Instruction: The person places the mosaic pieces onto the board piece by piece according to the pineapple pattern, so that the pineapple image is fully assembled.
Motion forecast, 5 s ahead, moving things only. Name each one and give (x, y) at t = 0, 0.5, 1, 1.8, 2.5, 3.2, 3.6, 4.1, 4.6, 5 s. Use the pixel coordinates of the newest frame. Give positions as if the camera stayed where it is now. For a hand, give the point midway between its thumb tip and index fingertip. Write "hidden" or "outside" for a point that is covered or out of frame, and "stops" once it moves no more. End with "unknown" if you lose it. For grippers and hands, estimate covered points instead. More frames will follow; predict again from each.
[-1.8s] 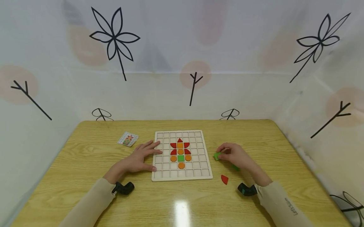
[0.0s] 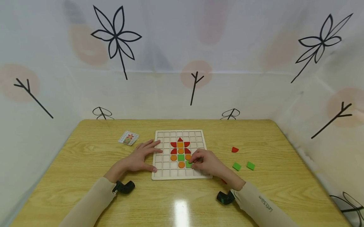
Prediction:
green square tile: (237, 166) (237, 166) (237, 166) (237, 166) (234, 163) (203, 158) (187, 160) (176, 164) stops
right hand: (198, 166) (204, 160) (232, 159) (243, 167) (240, 162) (210, 156) (194, 158) (184, 166) stops

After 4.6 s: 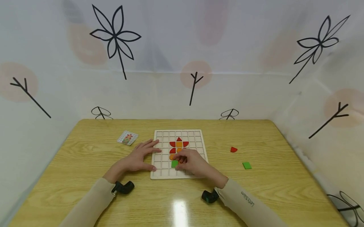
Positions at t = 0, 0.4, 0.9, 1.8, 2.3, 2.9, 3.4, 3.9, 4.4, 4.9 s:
green square tile: (247, 165) (247, 165) (247, 165) (247, 165) (247, 165) (246, 165) (244, 162) (236, 160) (217, 159) (191, 169)
right hand: (181, 165) (181, 165) (180, 166) (218, 150) (248, 157) (253, 165) (252, 162) (244, 160) (225, 160) (200, 170)

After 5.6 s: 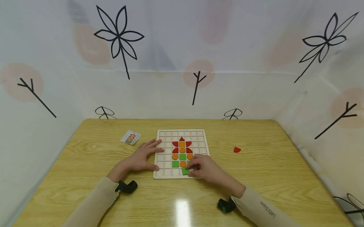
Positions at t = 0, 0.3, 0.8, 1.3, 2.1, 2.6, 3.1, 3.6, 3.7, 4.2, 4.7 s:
red quarter-circle tile: (227, 179) (227, 179) (227, 179) (227, 179) (227, 179) (227, 179) (226, 167) (208, 166) (206, 166) (194, 170) (191, 171)
right hand: (194, 174) (193, 174) (192, 175) (200, 167) (232, 174) (233, 180) (229, 170) (214, 166) (211, 165) (200, 170) (198, 172)

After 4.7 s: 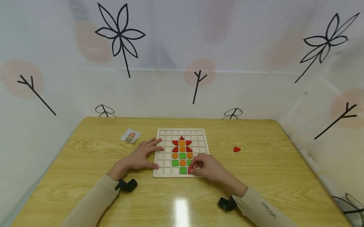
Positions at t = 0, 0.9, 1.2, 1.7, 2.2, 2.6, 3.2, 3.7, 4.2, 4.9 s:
red quarter-circle tile: (237, 149) (237, 149) (237, 149) (236, 149) (237, 149) (233, 148) (194, 156) (177, 166) (176, 168) (176, 170)
right hand: (198, 171) (233, 150) (249, 146) (245, 148) (244, 151) (241, 148) (201, 158) (183, 166) (182, 168) (182, 169)

